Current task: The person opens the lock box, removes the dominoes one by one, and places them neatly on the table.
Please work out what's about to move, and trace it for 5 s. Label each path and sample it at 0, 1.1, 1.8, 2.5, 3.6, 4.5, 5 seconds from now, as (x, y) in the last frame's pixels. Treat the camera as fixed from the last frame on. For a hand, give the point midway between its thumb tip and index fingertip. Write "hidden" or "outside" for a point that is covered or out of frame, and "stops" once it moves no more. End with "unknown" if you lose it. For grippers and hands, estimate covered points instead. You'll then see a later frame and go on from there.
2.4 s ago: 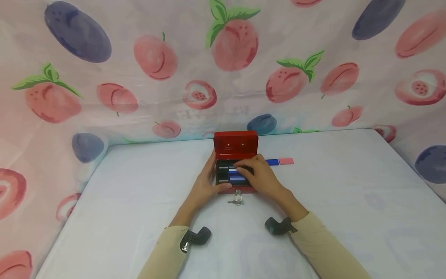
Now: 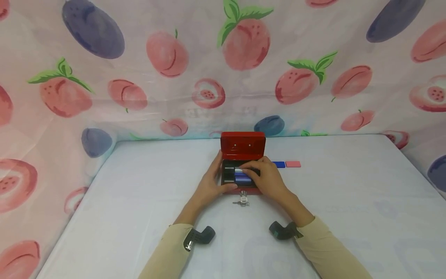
white domino: (240, 170) (242, 167) (253, 162) (273, 160) (280, 169) stops
right hand: (243, 170) (245, 166) (257, 160) (277, 156) (282, 168) stops

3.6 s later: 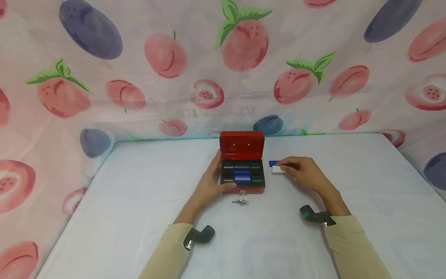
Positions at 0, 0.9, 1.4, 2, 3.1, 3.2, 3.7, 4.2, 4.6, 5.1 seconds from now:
right hand: (281, 167) (280, 170) (280, 170) (280, 171) (280, 170) (280, 170) (279, 170) (280, 169) (276, 161) (261, 162)

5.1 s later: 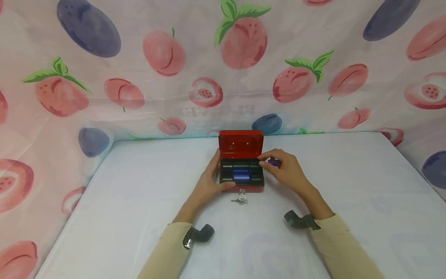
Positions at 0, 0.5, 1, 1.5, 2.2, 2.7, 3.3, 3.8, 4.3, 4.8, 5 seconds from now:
dark blue domino: (240, 171) (240, 171) (240, 171) (240, 171) (240, 172) (241, 171) (243, 167) (266, 161) (288, 161) (293, 167) (293, 168)
right hand: (260, 161) (245, 168) (241, 169) (241, 169) (241, 172) (242, 171) (246, 167) (270, 160) (291, 161) (296, 166) (296, 166)

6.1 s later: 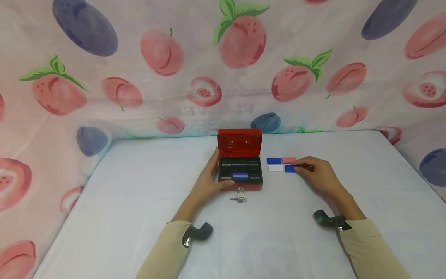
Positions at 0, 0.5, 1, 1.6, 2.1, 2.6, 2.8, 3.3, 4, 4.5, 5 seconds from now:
right hand: (295, 166) (295, 167) (295, 167) (295, 167) (295, 167) (295, 167) (295, 167) (294, 167) (295, 163) (288, 159) (269, 158)

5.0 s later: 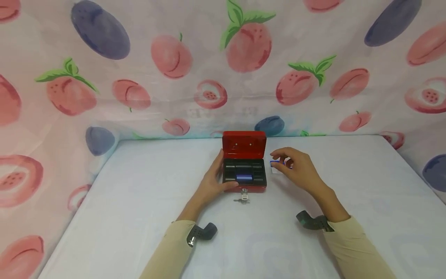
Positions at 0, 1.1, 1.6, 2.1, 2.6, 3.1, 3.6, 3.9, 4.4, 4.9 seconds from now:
light blue domino: (244, 177) (244, 177) (244, 177) (243, 178) (244, 177) (243, 177) (248, 172) (248, 172) (248, 171) (251, 166)
right hand: (273, 160) (246, 177) (246, 180) (246, 180) (246, 180) (246, 177) (251, 172) (250, 173) (250, 173) (255, 169)

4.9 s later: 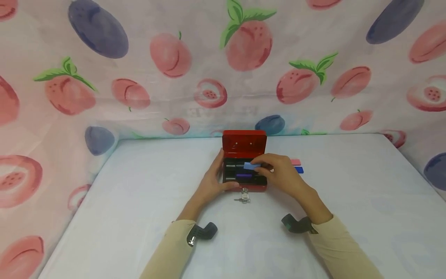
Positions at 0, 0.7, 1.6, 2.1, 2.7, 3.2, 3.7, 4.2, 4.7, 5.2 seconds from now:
light blue domino: (252, 166) (267, 168) (284, 173) (283, 178) stops
right hand: (255, 168) (271, 170) (289, 175) (287, 179) stops

